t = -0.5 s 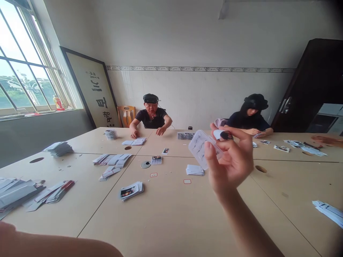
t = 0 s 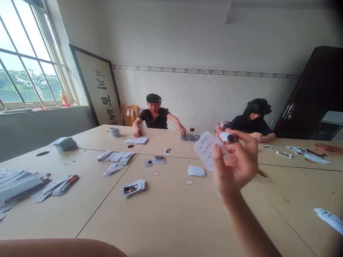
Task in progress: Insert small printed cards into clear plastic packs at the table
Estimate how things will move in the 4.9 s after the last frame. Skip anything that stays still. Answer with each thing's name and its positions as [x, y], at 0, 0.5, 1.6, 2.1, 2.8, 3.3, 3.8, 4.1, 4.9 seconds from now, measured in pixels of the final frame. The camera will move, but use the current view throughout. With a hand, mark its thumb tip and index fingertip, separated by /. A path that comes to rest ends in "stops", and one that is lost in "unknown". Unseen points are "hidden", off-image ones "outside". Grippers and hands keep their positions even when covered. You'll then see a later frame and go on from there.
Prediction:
clear plastic pack: [209, 151] [209, 145] [193, 142] [202, 147] [207, 148] stops
small black printed card: [229, 138] [226, 131] [213, 139] [213, 143] [212, 146] stops
right hand: [213, 145]/[217, 153] [215, 141]/[216, 149] [209, 140]/[212, 139] [209, 141]/[206, 141] [213, 142]/[209, 143] stops

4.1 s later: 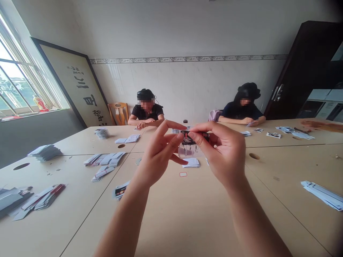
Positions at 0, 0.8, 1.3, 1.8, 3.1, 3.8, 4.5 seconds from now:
left hand: [188, 134]/[186, 133] [187, 134]/[187, 132] [188, 136]/[186, 132] [191, 136]/[187, 133] [186, 134]/[183, 136] [187, 134]/[180, 139] [187, 133]/[181, 138]
right hand: [193, 133]/[189, 136] [194, 132]/[189, 135] [194, 132]/[188, 134] [194, 132]/[189, 134] [193, 132]/[188, 135] [189, 132]/[191, 135] [184, 132]/[192, 131]

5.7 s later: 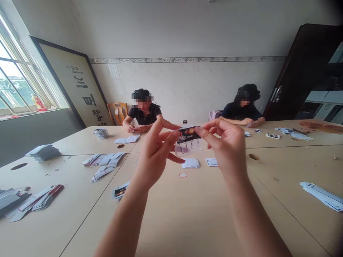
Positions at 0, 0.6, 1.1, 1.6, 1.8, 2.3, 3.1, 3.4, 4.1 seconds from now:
clear plastic pack: [188, 141] [188, 142] [187, 142] [177, 141] [157, 130] [139, 154] [154, 154] [154, 154] [157, 154]
small black printed card: [189, 133] [188, 134] [187, 134] [177, 136] [157, 124] [140, 151] [155, 152] [155, 153] [157, 151]
left hand: [185, 131]/[178, 134] [181, 131]/[176, 134] [182, 131]/[176, 133] [170, 145]/[167, 131] [152, 134]/[150, 121] [137, 144]/[136, 145] [152, 153]/[149, 151] [154, 154]/[148, 150] [162, 159]/[158, 153]
right hand: [195, 126]/[202, 133] [196, 127]/[201, 128] [199, 126]/[200, 127] [188, 141]/[189, 128] [193, 134]/[193, 122] [202, 133]/[198, 132] [194, 138]/[192, 136] [192, 139]/[190, 138] [187, 141]/[187, 140]

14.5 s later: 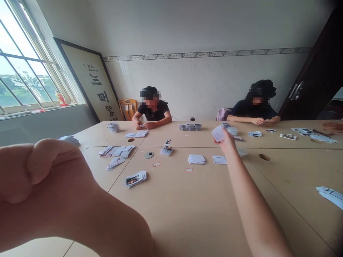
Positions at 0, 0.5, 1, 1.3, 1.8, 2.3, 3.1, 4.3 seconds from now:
clear plastic pack: [218, 133] [190, 148] [168, 163] [163, 167] [161, 168] [161, 170] [162, 171] [166, 164]
right hand: [220, 128]/[219, 131] [191, 141]/[189, 144] [164, 165]/[164, 163] [162, 169]/[159, 166] [161, 171]/[156, 166] [161, 172]/[157, 167] [161, 173]/[158, 169] [165, 162]/[165, 156]

